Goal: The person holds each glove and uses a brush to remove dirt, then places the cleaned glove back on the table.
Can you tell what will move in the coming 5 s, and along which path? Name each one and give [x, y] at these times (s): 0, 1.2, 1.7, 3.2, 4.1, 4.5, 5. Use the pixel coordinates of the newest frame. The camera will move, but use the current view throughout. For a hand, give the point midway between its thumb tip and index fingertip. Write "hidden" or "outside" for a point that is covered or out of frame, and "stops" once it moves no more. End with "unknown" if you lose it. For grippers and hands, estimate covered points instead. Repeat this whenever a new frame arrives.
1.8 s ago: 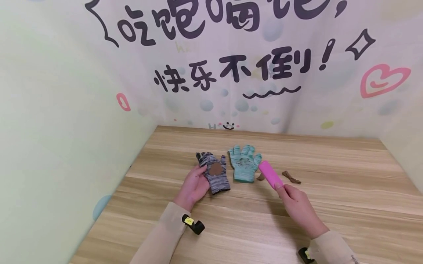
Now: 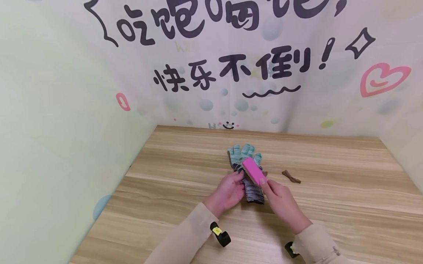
gray striped knit glove: [253, 186] [252, 187] [249, 185] [250, 187] [245, 182] [243, 181] [247, 183]
pink cleaning brush: [254, 172] [252, 173] [253, 174] [252, 169] [255, 172] [256, 174] [260, 166]

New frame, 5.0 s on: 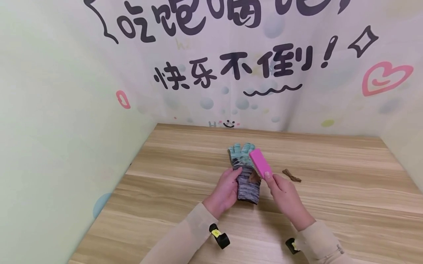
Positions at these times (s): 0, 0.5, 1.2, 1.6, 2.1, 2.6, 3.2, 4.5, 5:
pink cleaning brush: [261, 164] [254, 167] [254, 170] [254, 170] [256, 171] stops
right hand: [265, 177] [258, 178] [259, 183] [260, 184] [261, 185] [261, 184] [261, 181] [260, 184] [261, 184]

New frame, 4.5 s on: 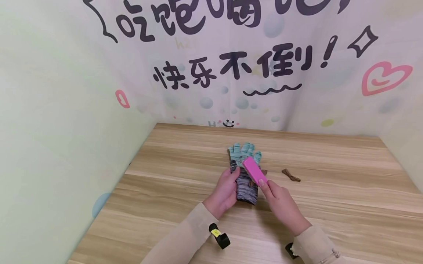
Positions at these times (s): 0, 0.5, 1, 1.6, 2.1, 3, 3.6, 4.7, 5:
gray striped knit glove: [246, 183] [244, 182] [243, 181] [250, 181] [252, 178] stops
pink cleaning brush: [254, 171] [256, 172] [258, 173] [253, 171] [259, 170] [266, 172] [274, 167] [282, 164] [280, 164]
right hand: [259, 184] [260, 184] [263, 186] [260, 184] [265, 184] [273, 186] [280, 176] [286, 180] [284, 179]

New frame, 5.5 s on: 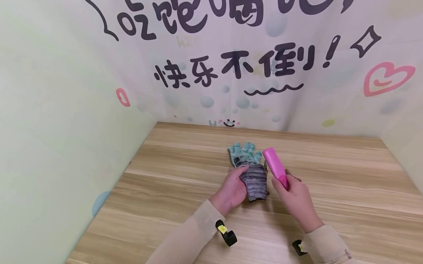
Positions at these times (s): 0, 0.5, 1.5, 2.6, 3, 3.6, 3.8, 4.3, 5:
gray striped knit glove: [254, 179] [256, 184] [263, 178] [258, 190] [258, 191] [258, 190] [259, 188] [255, 182] [254, 186]
pink cleaning brush: [276, 165] [262, 166] [253, 170] [255, 168] [258, 162] [258, 161] [261, 161] [269, 163] [269, 165]
left hand: [250, 165] [253, 169] [255, 171] [257, 175] [256, 183] [257, 185] [253, 179] [249, 173] [248, 168]
right hand: [277, 183] [265, 185] [253, 188] [259, 184] [261, 181] [263, 181] [265, 181] [272, 183] [273, 185]

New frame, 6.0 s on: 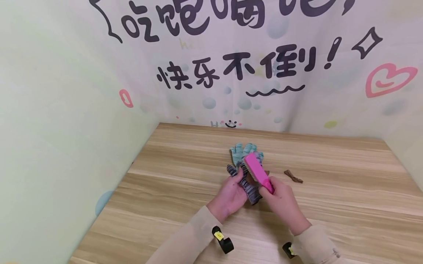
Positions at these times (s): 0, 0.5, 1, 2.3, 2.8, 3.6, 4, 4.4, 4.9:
right hand: [262, 188] [253, 186] [255, 183] [261, 183] [260, 183] [259, 185] [257, 186] [256, 188] [259, 187]

